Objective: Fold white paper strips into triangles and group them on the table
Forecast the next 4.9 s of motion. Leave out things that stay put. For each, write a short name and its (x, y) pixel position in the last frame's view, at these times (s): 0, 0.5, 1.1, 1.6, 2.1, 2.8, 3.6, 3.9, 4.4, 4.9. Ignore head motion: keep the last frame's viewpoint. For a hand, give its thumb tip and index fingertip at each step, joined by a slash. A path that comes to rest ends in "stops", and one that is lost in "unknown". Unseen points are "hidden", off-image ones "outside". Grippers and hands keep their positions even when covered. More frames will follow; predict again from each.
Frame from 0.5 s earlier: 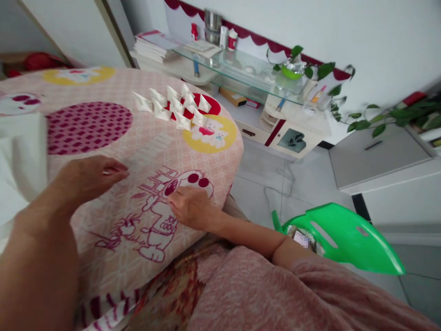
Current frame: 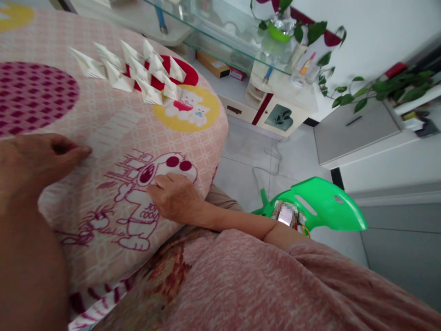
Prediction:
white printed paper sheet: outside outside outside outside outside outside outside (23, 143) (68, 136) (83, 136)
right hand: (154, 193)/(153, 196) (155, 195)/(158, 198) (148, 185)/(156, 193) (85, 135)/(105, 142) (93, 139)/(105, 147) (93, 140)/(108, 147) (90, 140)/(101, 145) (83, 151)/(60, 148) (97, 125)/(109, 131) (98, 121)/(116, 127)

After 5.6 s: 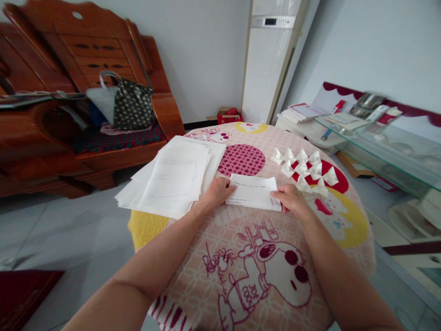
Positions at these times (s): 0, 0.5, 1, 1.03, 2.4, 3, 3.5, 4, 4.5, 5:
left hand: (233, 187)/(230, 193) (230, 186)/(229, 175) (230, 184)/(228, 174) (230, 184)/(227, 174) (230, 184)/(228, 175) (244, 194)/(255, 191) (247, 202)/(257, 194) (248, 204)/(256, 193) (248, 204)/(257, 192) (240, 204)/(251, 190)
right hand: (271, 194)/(275, 202) (273, 192)/(275, 200) (275, 190)/(276, 196) (275, 190)/(276, 196) (274, 190)/(276, 196) (275, 190)/(277, 191) (261, 201)/(258, 204) (259, 206)/(258, 209) (280, 207)/(281, 208) (264, 206)/(265, 208)

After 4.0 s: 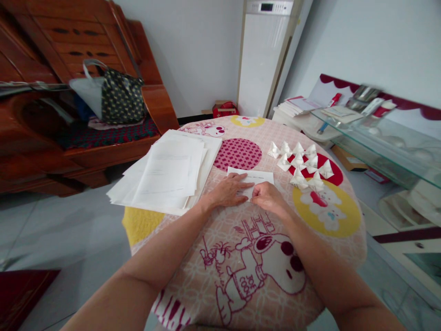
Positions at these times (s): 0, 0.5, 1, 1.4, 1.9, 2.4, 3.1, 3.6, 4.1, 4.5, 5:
white printed paper sheet: (251, 185) (253, 185) (251, 185) (248, 186) (252, 182) (249, 181) (249, 178) (246, 172) (242, 171) (244, 173) (244, 191)
left hand: (244, 198)/(253, 187) (245, 198)/(254, 186) (236, 199)/(248, 184) (218, 191)/(236, 185) (251, 197)/(251, 193) (247, 181)/(242, 189) (236, 178)/(237, 183) (232, 173)/(231, 178) (230, 168)/(227, 172) (228, 168)/(226, 172) (238, 172)/(236, 176)
right hand: (256, 200)/(254, 202) (276, 201)/(277, 201) (260, 200)/(261, 201) (261, 200)/(262, 201) (279, 172)/(279, 180) (275, 173)/(272, 164) (274, 174)/(271, 167) (278, 171)/(277, 164) (266, 175)/(261, 165) (269, 174)/(267, 167) (265, 180)/(261, 176)

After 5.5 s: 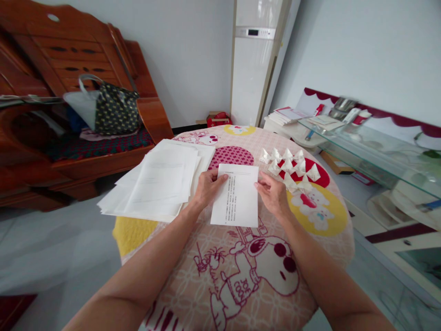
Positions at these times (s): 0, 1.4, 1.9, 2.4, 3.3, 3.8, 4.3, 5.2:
white printed paper sheet: (236, 195) (233, 190) (233, 190) (233, 190) (234, 190) (235, 193) (247, 205) (227, 231)
left hand: (229, 176)/(227, 180) (223, 173)/(222, 174) (223, 173)/(222, 174) (223, 174)/(223, 174) (224, 174)/(223, 174) (227, 175)/(226, 177) (221, 167)/(237, 167) (229, 178)/(222, 183)
right hand: (255, 184)/(253, 175) (250, 190)/(248, 192) (250, 189)/(248, 191) (251, 189)/(245, 184) (249, 190)/(248, 189) (249, 189)/(250, 193) (259, 190)/(252, 184) (263, 192)/(257, 192)

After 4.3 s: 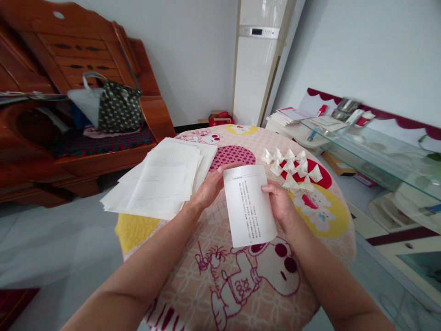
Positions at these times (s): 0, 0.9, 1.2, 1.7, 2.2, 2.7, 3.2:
white printed paper sheet: (249, 205) (229, 230) (237, 233) (238, 243) (241, 247) stops
left hand: (223, 166)/(239, 166) (231, 177)/(224, 182) (247, 188)/(239, 194) (248, 190)/(241, 196) (248, 194)/(241, 204) (248, 200)/(244, 204) (249, 200)/(243, 203)
right hand: (261, 189)/(254, 184) (265, 192)/(259, 192) (251, 192)/(253, 198) (247, 196)/(244, 202) (249, 204)/(251, 205) stops

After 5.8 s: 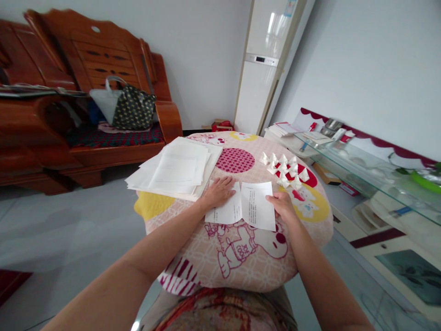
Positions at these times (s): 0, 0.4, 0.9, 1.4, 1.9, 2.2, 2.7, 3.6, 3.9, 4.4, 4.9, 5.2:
white printed paper sheet: hidden (261, 207) (263, 205) (272, 207) (258, 180) (255, 184) stops
white paper piece with sparse print: (225, 204) (226, 204) (226, 203) (226, 202) (224, 203) (223, 192) (223, 176) (225, 172) (228, 169) (225, 168) stops
left hand: (233, 191)/(236, 181) (234, 191)/(236, 182) (236, 198)/(238, 189) (232, 193)/(233, 183) (222, 183)/(225, 182) (223, 172)/(227, 173) (214, 160)/(219, 161) (225, 184)/(232, 178) (225, 182)/(235, 171) (220, 175)/(227, 167) stops

